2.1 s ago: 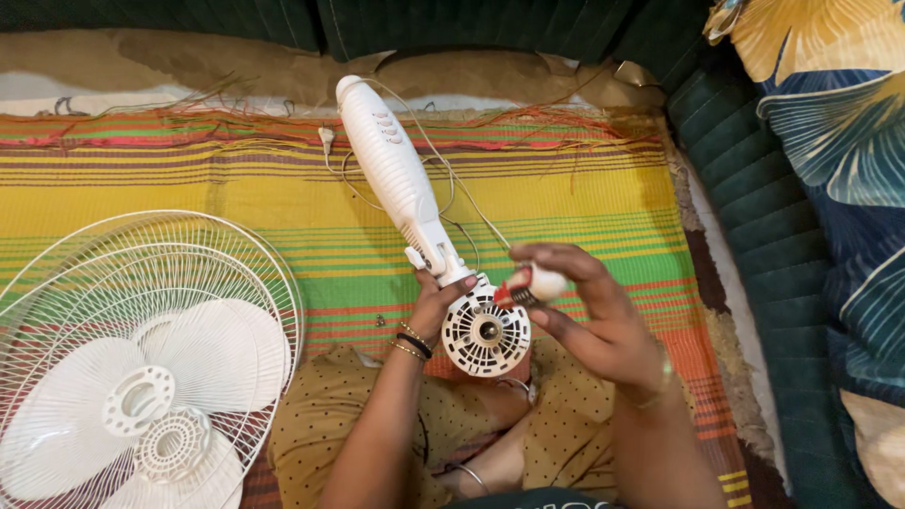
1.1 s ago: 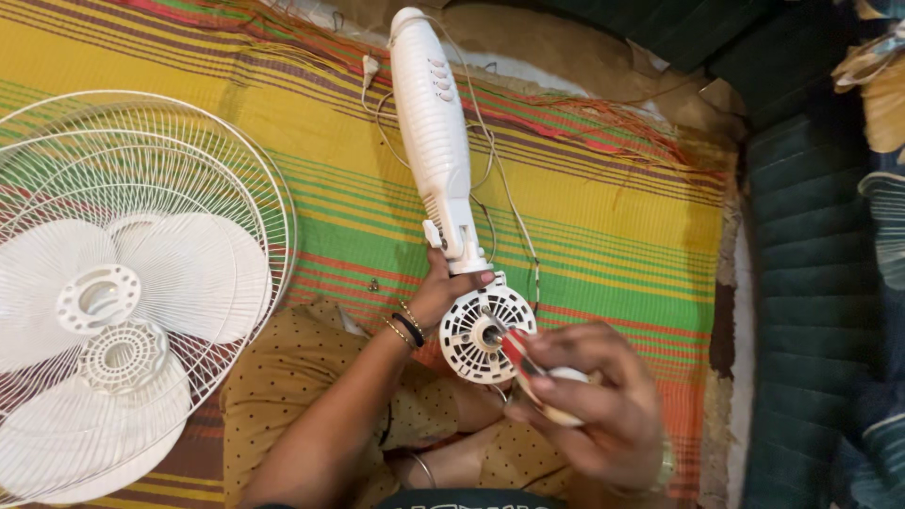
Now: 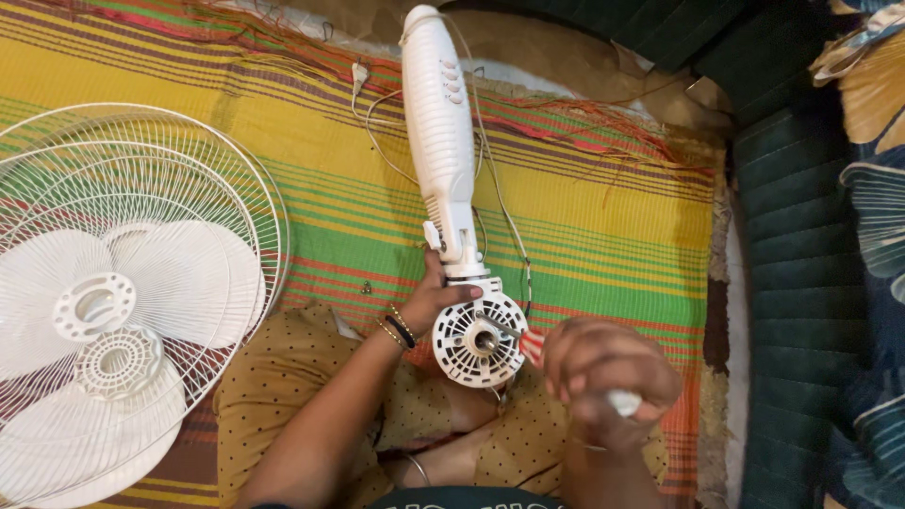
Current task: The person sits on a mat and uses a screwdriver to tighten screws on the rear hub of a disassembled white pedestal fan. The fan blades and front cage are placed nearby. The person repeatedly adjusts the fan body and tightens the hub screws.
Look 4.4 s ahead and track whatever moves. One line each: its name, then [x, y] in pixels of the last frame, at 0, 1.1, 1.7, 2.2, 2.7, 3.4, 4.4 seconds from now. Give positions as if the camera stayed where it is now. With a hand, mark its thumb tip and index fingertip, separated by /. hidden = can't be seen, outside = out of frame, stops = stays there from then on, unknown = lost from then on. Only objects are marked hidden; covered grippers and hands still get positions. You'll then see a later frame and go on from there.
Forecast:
white fan body with motor: [452, 205] [438, 215] [454, 211] [456, 251] [456, 251] [462, 249] [456, 179]
stars-and-stripes screwdriver: [544, 353] [558, 309] [591, 390] outside outside outside [663, 343]
left hand: [476, 289]/[452, 240] [466, 275]/[440, 236] [464, 307]/[428, 257] [514, 440]/[527, 422] [395, 438]/[401, 418] [490, 409]/[477, 385] [474, 297]/[447, 234]
right hand: [576, 404]/[579, 388] [517, 278]/[578, 259] [537, 260]/[588, 261] [523, 329]/[581, 319] [521, 347]/[583, 347] [521, 347]/[580, 347] [681, 262]/[723, 270]

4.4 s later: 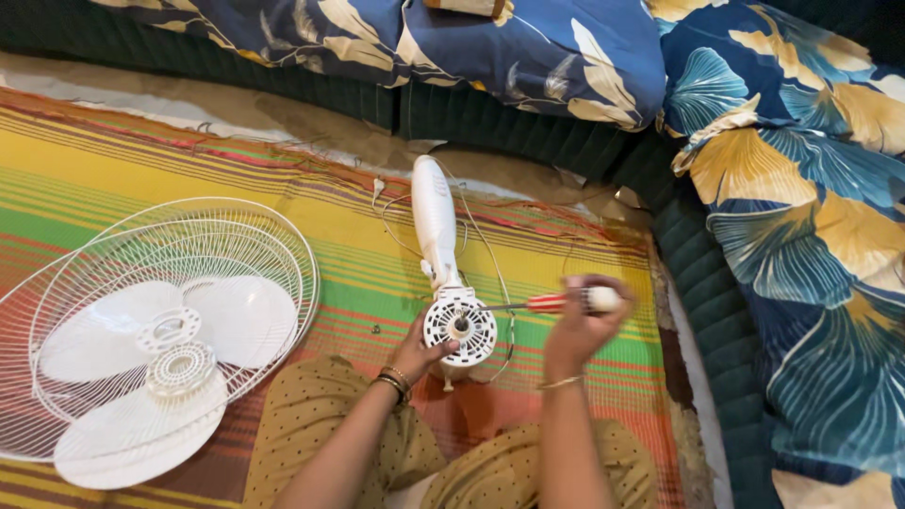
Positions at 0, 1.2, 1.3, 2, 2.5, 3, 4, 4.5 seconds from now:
stars-and-stripes screwdriver: [554, 303] [545, 373] stops
left hand: [457, 344]/[437, 303] [428, 331]/[434, 310] [412, 319]/[413, 305] [371, 343]/[362, 336] [364, 336]/[357, 336] [379, 303]/[377, 304] [476, 321]/[467, 314] [466, 353]/[456, 309]
right hand: [577, 276]/[604, 279] [454, 311]/[467, 295] [454, 314]/[470, 302] [469, 305]/[469, 307] [481, 302]/[472, 305] [479, 307]/[471, 304] [485, 311]/[467, 309] [481, 312]/[461, 309]

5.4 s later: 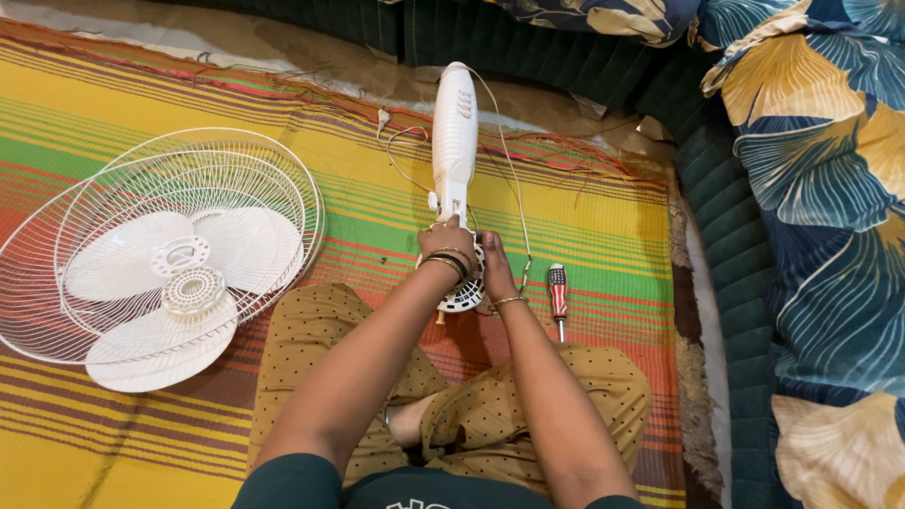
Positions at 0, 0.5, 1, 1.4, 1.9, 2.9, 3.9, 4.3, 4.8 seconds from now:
stars-and-stripes screwdriver: [559, 298] [559, 298] [559, 298] [559, 298] [559, 298] [559, 298] [546, 288] [540, 290] [552, 290]
left hand: [473, 275]/[461, 240] [466, 260]/[455, 236] [468, 270]/[457, 241] [447, 227]/[436, 224] [441, 263]/[437, 238] [439, 263]/[438, 244] [440, 277]/[442, 238] [437, 275]/[440, 240] [442, 275]/[448, 242]
right hand: [492, 235]/[473, 233] [492, 236]/[476, 236] [476, 239]/[474, 246] [476, 244]/[472, 247] [462, 258]/[469, 255] [441, 340]/[475, 260] [536, 278]/[563, 271] [530, 294]/[554, 286] [536, 284]/[571, 260]

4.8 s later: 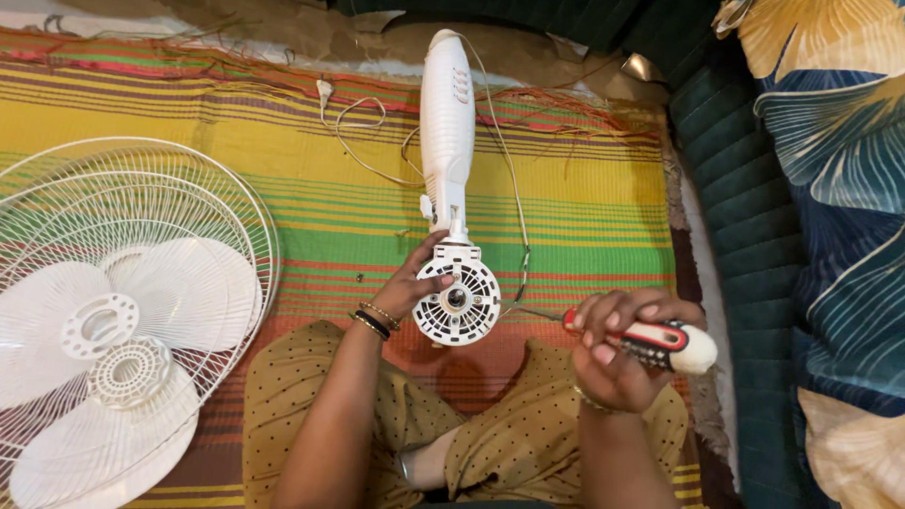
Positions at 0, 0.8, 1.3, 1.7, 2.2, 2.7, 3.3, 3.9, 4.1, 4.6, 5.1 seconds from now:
stars-and-stripes screwdriver: [615, 331] [578, 324] [567, 319] [565, 301] [536, 299] [544, 314] [547, 305] [554, 297] [533, 297] [520, 263] [540, 275]
right hand: [606, 339]/[654, 315] [567, 336]/[604, 305] [555, 331]/[590, 301] [551, 309]/[601, 265] [525, 328]/[585, 272] [531, 334]/[572, 286] [534, 333]/[592, 286] [546, 291]/[585, 255] [540, 314]/[573, 261] [549, 277]/[543, 222] [551, 290]/[560, 236]

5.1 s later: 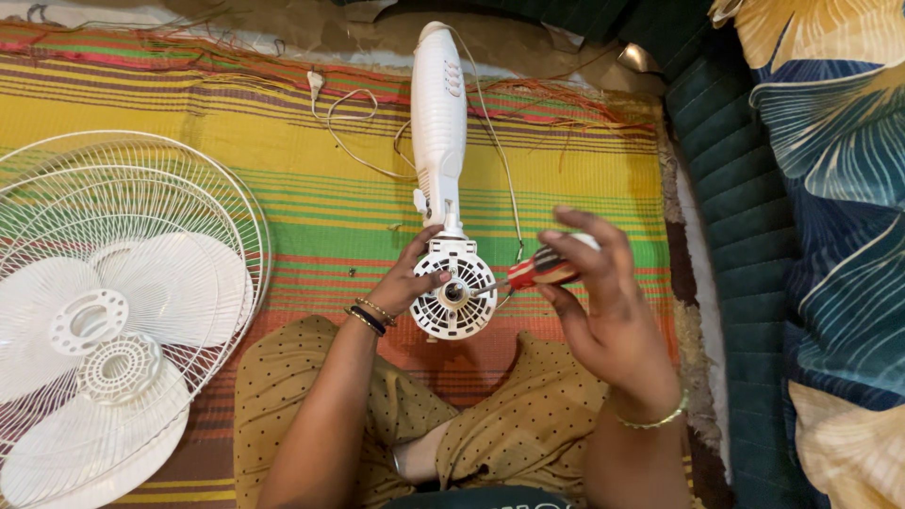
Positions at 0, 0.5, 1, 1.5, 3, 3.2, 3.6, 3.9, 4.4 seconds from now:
stars-and-stripes screwdriver: [533, 271] [522, 276] [528, 275] [550, 277] [537, 261] [536, 266] [507, 283] [522, 285] [542, 269]
right hand: [544, 286]/[554, 233] [513, 291]/[533, 235] [506, 271]/[571, 231] [532, 255]/[604, 232] [556, 281]/[574, 224] [537, 266]/[571, 226] [512, 299]/[520, 259] [496, 293]/[546, 240] [528, 254]/[588, 236]

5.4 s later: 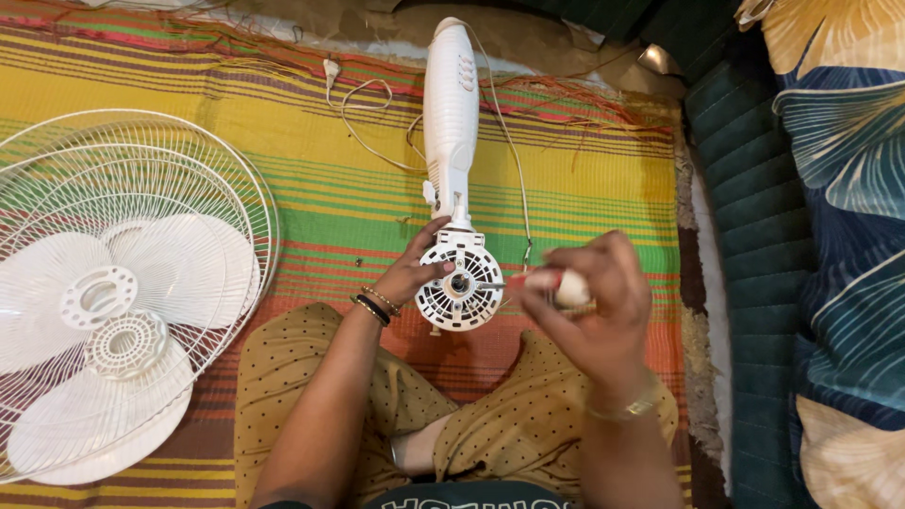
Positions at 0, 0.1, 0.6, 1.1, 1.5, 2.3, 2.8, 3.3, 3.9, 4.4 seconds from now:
white fan body with motor: [448, 178] [448, 180] [447, 180] [449, 183] [447, 181] [460, 190] [475, 200] stops
stars-and-stripes screwdriver: [537, 284] [545, 271] [536, 270] [516, 278] [549, 256] [542, 251] [556, 256] [554, 250] [547, 246] [554, 258]
left hand: [451, 270]/[447, 221] [451, 269]/[448, 221] [450, 269]/[447, 222] [449, 274]/[445, 217] [440, 265]/[440, 217] [444, 275]/[460, 244] [515, 265]/[520, 241] [527, 259]/[520, 231] [506, 257]/[495, 248] [507, 266]/[502, 256]
right hand: [514, 299]/[551, 246] [526, 262]/[582, 222] [520, 259]/[574, 238] [512, 293]/[540, 233] [537, 257]/[602, 197] [527, 219]/[542, 219] [532, 236]/[550, 226] [529, 237]/[567, 198] [550, 255]/[575, 188] [523, 233]/[594, 221]

